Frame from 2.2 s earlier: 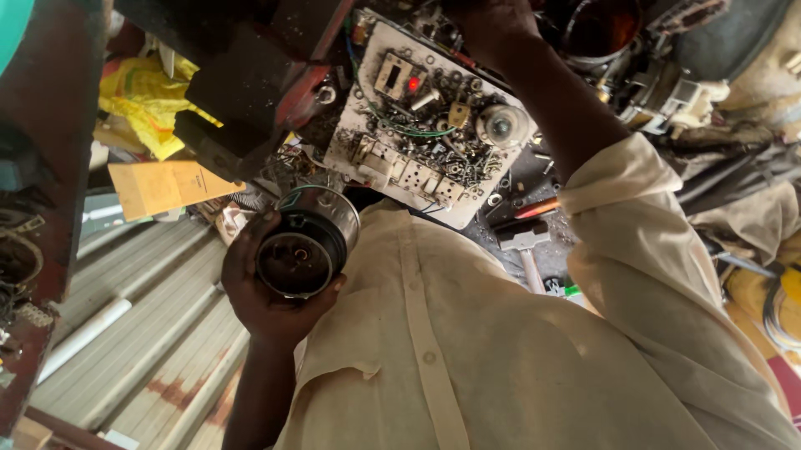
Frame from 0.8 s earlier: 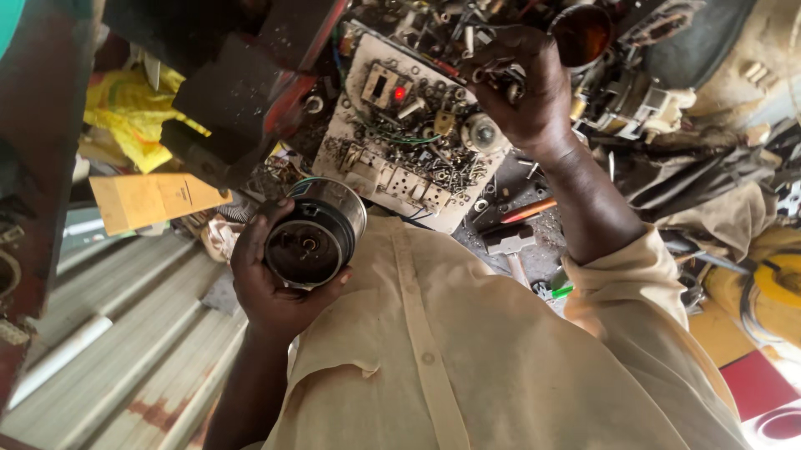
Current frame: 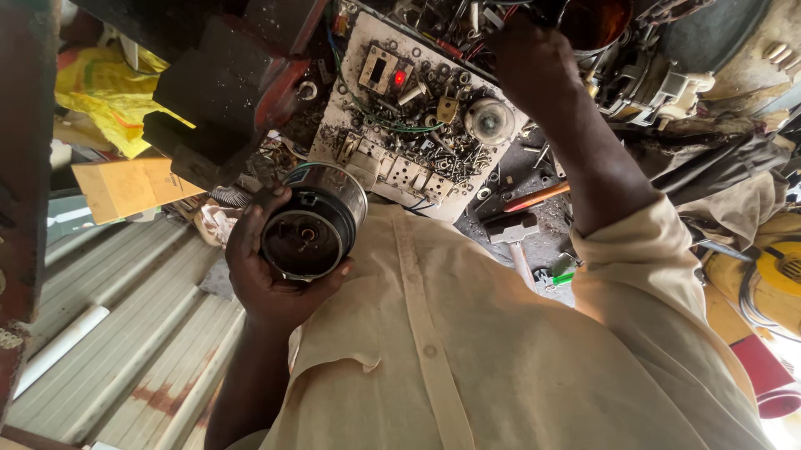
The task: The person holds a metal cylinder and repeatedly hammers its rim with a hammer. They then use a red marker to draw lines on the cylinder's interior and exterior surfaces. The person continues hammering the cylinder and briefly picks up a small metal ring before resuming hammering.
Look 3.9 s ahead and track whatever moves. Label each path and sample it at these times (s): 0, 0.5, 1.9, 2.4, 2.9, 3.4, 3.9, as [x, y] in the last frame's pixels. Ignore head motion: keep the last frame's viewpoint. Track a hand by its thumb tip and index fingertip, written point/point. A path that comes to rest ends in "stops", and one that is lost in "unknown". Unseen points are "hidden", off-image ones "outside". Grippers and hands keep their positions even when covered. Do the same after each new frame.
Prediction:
metal cylinder with black rim: [314, 226] [314, 230] [321, 230] [324, 229] [353, 223] [342, 237] [307, 239]
small metal ring bushing: hidden hidden hidden [531, 62] [547, 152] [531, 198] [493, 202]
left hand: [348, 267]/[253, 210] [353, 267]/[257, 215] [356, 268]/[270, 209] [354, 265]/[272, 207] [374, 267]/[308, 195] [364, 277]/[294, 211] [329, 284]/[244, 214]

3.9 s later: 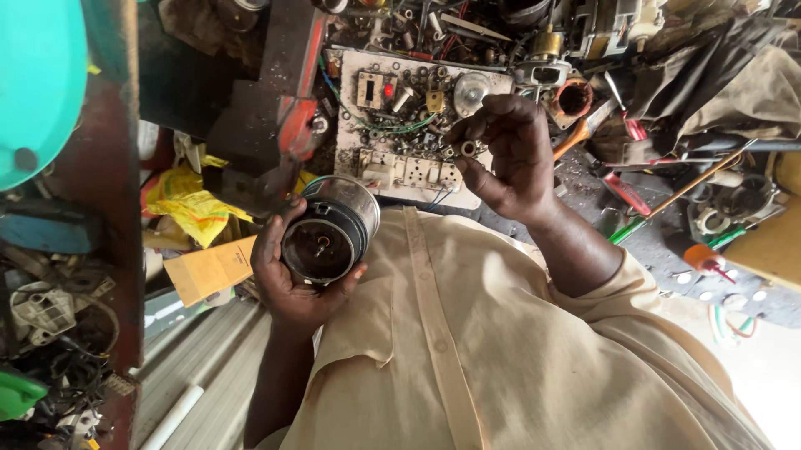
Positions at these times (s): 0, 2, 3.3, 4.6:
metal cylinder with black rim: [329, 233] [270, 273] [174, 325] [252, 221]
small metal ring bushing: [468, 148] hidden [270, 196] hidden
left hand: [362, 270]/[273, 221] [323, 298]/[257, 250] [235, 345]/[97, 325] [304, 232]/[200, 198]
right hand: [463, 165]/[491, 107] [321, 233]/[320, 192] [282, 203]/[265, 170] [415, 207]/[427, 163]

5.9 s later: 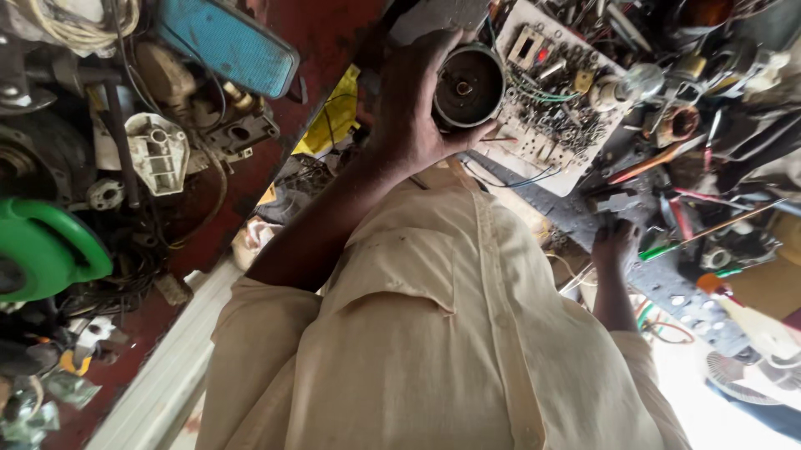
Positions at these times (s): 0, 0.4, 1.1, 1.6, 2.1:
steel-headed hammer: [616, 206] [658, 193] [561, 71] [568, 65] [571, 71]
right hand: [600, 215]/[622, 210] [623, 207]/[632, 206] [548, 136]/[546, 115] [555, 133]/[553, 120] [553, 132]/[548, 116]

